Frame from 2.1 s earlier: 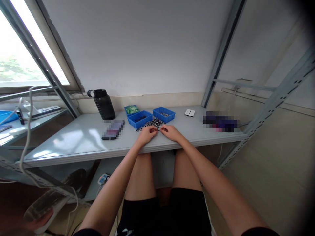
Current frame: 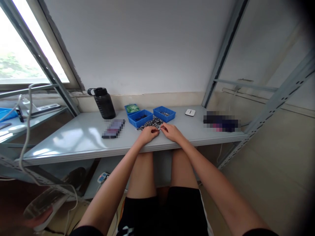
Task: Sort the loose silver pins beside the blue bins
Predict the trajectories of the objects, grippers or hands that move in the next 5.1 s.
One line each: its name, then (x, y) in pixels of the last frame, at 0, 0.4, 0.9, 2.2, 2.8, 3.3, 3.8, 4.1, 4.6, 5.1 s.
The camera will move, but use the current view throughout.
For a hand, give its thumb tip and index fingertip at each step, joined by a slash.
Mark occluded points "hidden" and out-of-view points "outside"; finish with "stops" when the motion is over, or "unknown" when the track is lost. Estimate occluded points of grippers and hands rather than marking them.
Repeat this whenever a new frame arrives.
small silver pin: (160, 128) (160, 129) hidden hidden hidden hidden hidden hidden (152, 133) (155, 134)
left hand: (160, 132)/(158, 132) (160, 130)/(159, 130) (157, 128)/(156, 127) (144, 129)/(143, 128) (143, 133)/(144, 132) (145, 133)/(147, 134) (144, 132)/(147, 134) (145, 131)/(149, 132) unknown
right hand: (162, 129)/(160, 129) (161, 131)/(160, 132) (162, 129)/(161, 130) (166, 127)/(165, 127) (166, 128)/(164, 129) (165, 128)/(164, 130) (165, 129)/(164, 130) (164, 129)/(163, 130) (154, 133)/(156, 136) (155, 134)/(157, 137)

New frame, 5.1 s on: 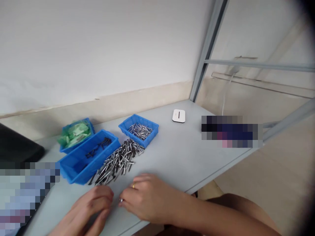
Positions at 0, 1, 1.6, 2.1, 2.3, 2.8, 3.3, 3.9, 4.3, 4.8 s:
small silver pin: (121, 200) (118, 203) (120, 195) (113, 194) (112, 189) (127, 179) (121, 190) (120, 187) (128, 174) (122, 186)
right hand: (120, 207)/(129, 204) (125, 202)/(132, 208) (122, 198)/(130, 202) (114, 201)/(119, 198) (122, 190)/(117, 186) (127, 186)/(124, 175) (128, 186)/(124, 186) (126, 186)/(120, 189) (130, 181)/(126, 186) (126, 184)/(123, 188)

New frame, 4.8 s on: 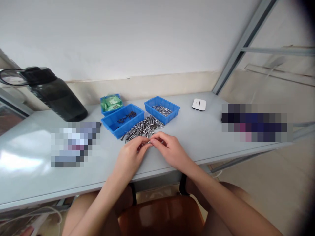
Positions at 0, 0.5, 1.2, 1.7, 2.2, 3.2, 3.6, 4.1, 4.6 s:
small silver pin: (149, 142) (148, 140) (151, 142) (152, 141) (153, 142) (152, 137) (152, 137) hidden hidden
left hand: (149, 144)/(151, 144) (148, 143)/(150, 140) (149, 145)/(152, 142) (150, 145)/(151, 144) (150, 145)/(152, 143) (146, 141)/(148, 140) (146, 141)/(148, 139) (150, 146)/(151, 146) (150, 146)/(151, 147)
right hand: (152, 141)/(149, 144) (154, 142)/(149, 141) (155, 143)/(149, 145) (156, 142)/(152, 140) (154, 143)/(151, 144) (159, 136)/(157, 134) (158, 136)/(157, 141) (164, 129)/(160, 124) (157, 144)/(152, 136)

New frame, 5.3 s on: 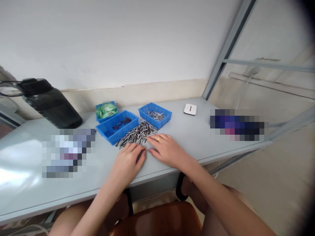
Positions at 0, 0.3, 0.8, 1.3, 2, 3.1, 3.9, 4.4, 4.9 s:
right hand: (150, 149)/(146, 138) (151, 148)/(148, 141) (151, 147)/(148, 144) (154, 144)/(149, 141) (151, 153)/(146, 151) (152, 149)/(153, 151) (152, 151)/(150, 152) (152, 149)/(149, 149) (152, 149)/(151, 151)

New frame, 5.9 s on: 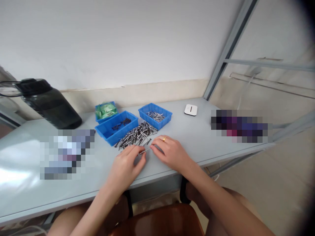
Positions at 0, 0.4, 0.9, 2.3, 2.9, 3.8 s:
right hand: (153, 147)/(152, 148) (152, 150)/(151, 153) (151, 151)/(151, 153) (151, 152)/(152, 154) (152, 148)/(153, 150) (151, 151)/(152, 154)

